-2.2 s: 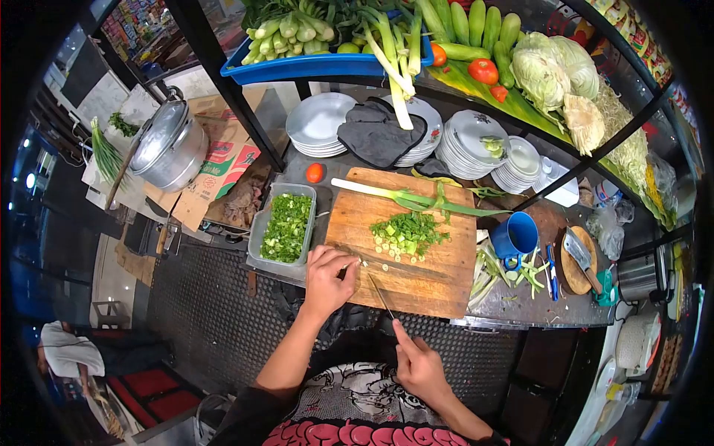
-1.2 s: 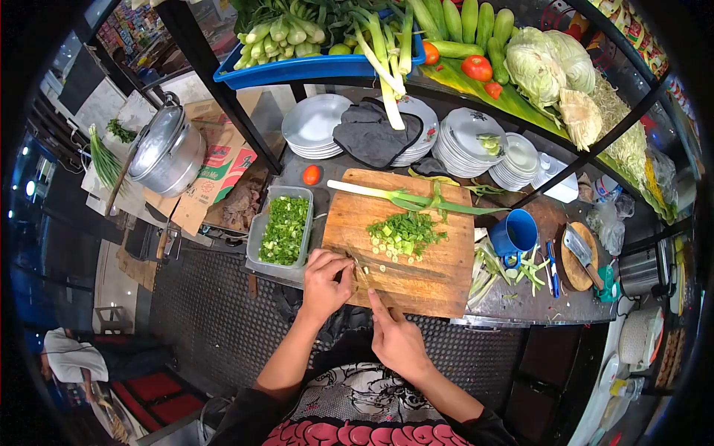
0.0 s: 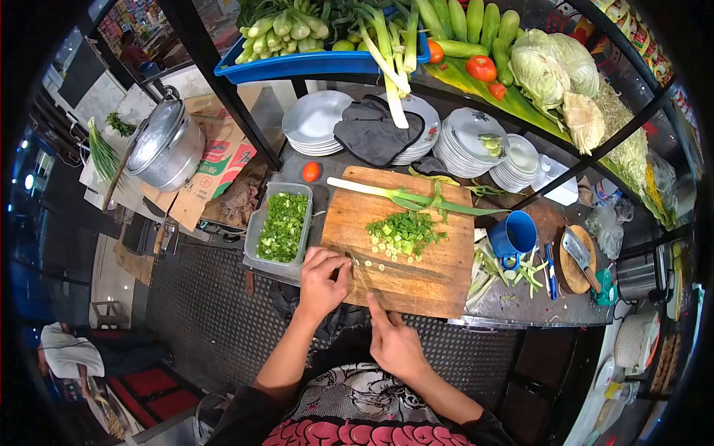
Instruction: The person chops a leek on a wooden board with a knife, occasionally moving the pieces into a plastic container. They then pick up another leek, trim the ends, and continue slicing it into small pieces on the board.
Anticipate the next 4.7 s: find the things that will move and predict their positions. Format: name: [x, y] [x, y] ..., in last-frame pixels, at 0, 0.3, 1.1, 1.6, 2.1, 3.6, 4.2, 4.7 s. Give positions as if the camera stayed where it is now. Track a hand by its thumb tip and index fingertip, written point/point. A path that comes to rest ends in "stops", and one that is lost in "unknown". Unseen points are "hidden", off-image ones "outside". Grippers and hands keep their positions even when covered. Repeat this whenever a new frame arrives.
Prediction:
narrow kitchen knife with wooden handle: [366, 287] [384, 308] [368, 290] [367, 283] [366, 283] [388, 296] [390, 297] [408, 301]
right hand: [375, 326]/[372, 291] [392, 349]/[390, 318] [376, 332]/[375, 294] [375, 326]/[374, 289] [374, 327]/[372, 290] [394, 337]/[393, 307] [403, 334]/[398, 306] [422, 335]/[419, 310]

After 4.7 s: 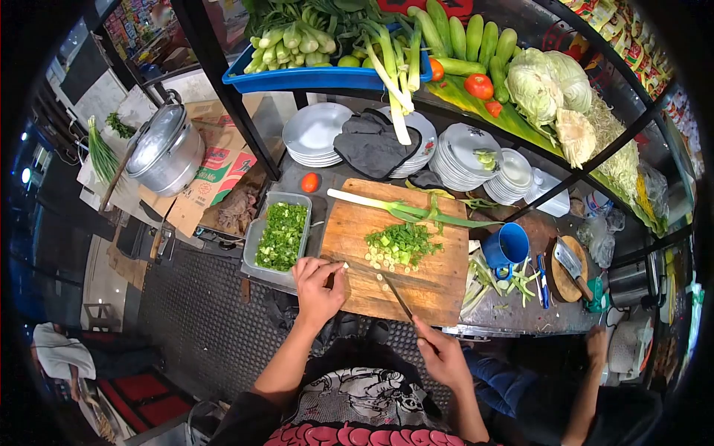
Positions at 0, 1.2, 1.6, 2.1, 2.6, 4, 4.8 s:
narrow kitchen knife with wooden handle: [405, 309] [374, 295] [370, 294] [363, 288] [381, 304] [370, 300] [382, 307]
right hand: [419, 342]/[416, 317] [381, 332]/[380, 300] [379, 330]/[377, 298] [373, 328]/[370, 292] [387, 343]/[389, 309] [378, 340]/[378, 305] [387, 347]/[388, 313]

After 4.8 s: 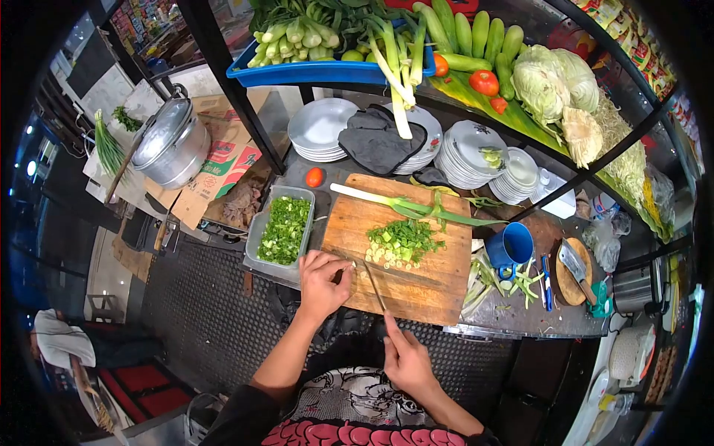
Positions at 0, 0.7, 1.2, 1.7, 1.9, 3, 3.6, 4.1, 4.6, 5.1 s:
narrow kitchen knife with wooden handle: [382, 303] [365, 293] [369, 299] [364, 288] [369, 301] [378, 312] [363, 294] [373, 310] [365, 297] [367, 303]
right hand: [386, 344]/[387, 309] [374, 336]/[373, 300] [375, 339]/[375, 306] [369, 328]/[369, 293] [377, 340]/[376, 305] [385, 352]/[385, 321] [370, 335]/[369, 300] [384, 351]/[381, 321] [370, 335]/[370, 302] [372, 341]/[371, 308]

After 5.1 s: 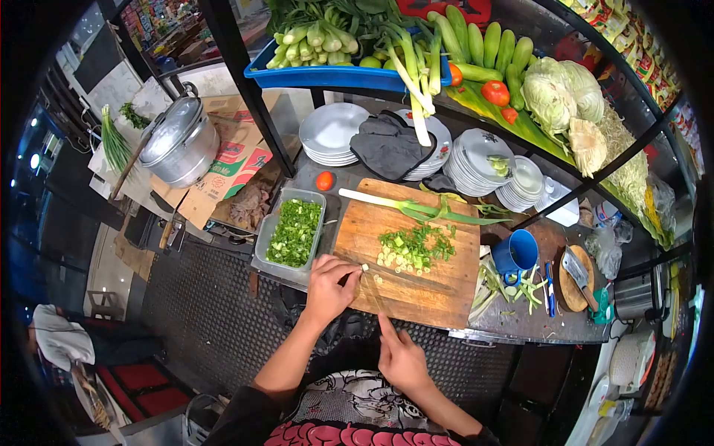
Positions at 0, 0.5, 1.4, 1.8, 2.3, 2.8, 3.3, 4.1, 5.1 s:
narrow kitchen knife with wooden handle: [378, 307] [375, 298] [378, 303] [372, 294] [388, 312] [374, 296] [375, 298] [388, 313] [376, 297]
right hand: [382, 344]/[382, 311] [380, 337]/[380, 306] [383, 343]/[384, 311] [378, 333]/[378, 300] [392, 352]/[394, 321] [378, 338]/[380, 303] [380, 336]/[380, 305] [392, 356]/[393, 324] [380, 333]/[382, 302]

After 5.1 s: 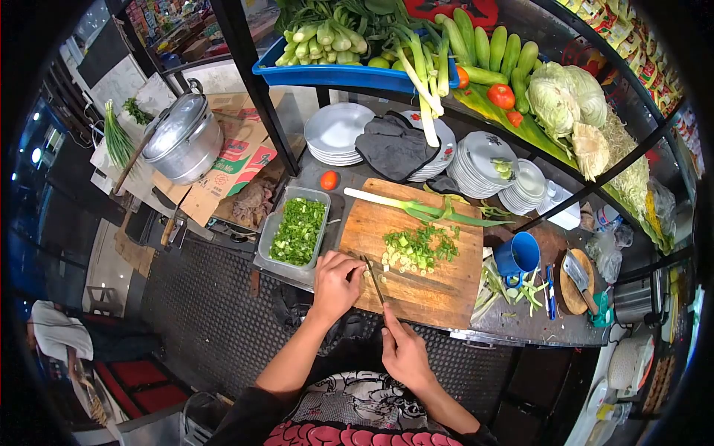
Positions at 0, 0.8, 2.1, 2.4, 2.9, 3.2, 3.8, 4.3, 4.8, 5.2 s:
narrow kitchen knife with wooden handle: [380, 297] [401, 314] [393, 296] [404, 302] [415, 310] [399, 305] [383, 301] [383, 303] [390, 303] [423, 317]
short white leek stalk: [364, 263] [369, 263] [373, 258] [371, 259] [363, 258] [360, 261] [358, 264] [357, 265] [339, 255] [355, 264]
left hand: [361, 269]/[362, 265] [362, 266]/[363, 264] [368, 264]/[368, 257] [368, 266]/[369, 260] [361, 263]/[359, 260] [356, 266]/[354, 262] [353, 268]/[353, 264] [352, 270]/[351, 265] [334, 259]/[332, 255] [353, 269]/[351, 266]
right hand: [383, 333]/[386, 301] [402, 352]/[405, 324] [398, 332]/[401, 302] [407, 339]/[410, 311] [422, 346]/[424, 320] [406, 340]/[410, 313] [390, 334]/[392, 306] [388, 334]/[390, 306] [397, 333]/[401, 306] [428, 349]/[433, 325]

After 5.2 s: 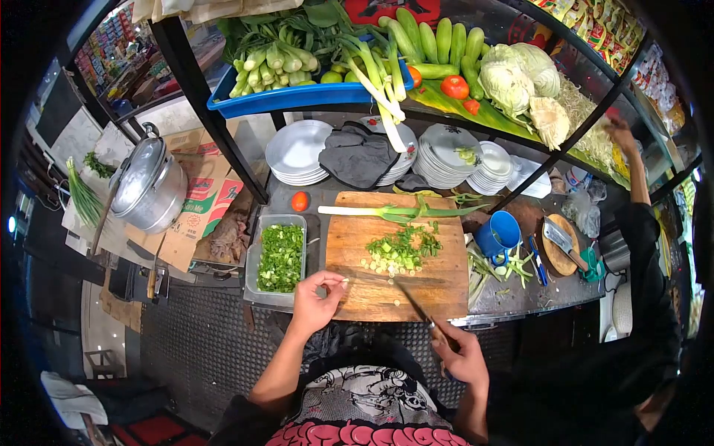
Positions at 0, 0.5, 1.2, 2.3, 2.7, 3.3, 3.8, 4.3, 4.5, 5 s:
narrow kitchen knife with wooden handle: [422, 314] [421, 320] [416, 280] [509, 274] [491, 278] [464, 282] [423, 306] [413, 297] [415, 294] [421, 298]
short white leek stalk: [345, 280] [350, 272] [340, 286] [514, 270] hidden hidden hidden hidden hidden hidden
small pale green leek piece: hidden hidden hidden hidden [386, 247] [383, 244] [366, 265] [379, 265] [371, 263] [380, 268]
left hand: [344, 284]/[342, 282] [349, 275]/[346, 273] [339, 289]/[335, 287] [380, 276]/[378, 266] [383, 252]/[386, 238] [382, 250]/[385, 240] [366, 275]/[367, 259] [377, 274]/[379, 259] [369, 277]/[370, 262] [379, 277]/[378, 265]
right hand: [435, 344]/[433, 320] [439, 341]/[436, 322] [438, 289]/[429, 277] [516, 293]/[513, 278] [498, 294]/[496, 279] [471, 305]/[471, 289] [428, 336]/[430, 312] [425, 322]/[423, 299] [426, 320]/[423, 297] [431, 324]/[426, 300]

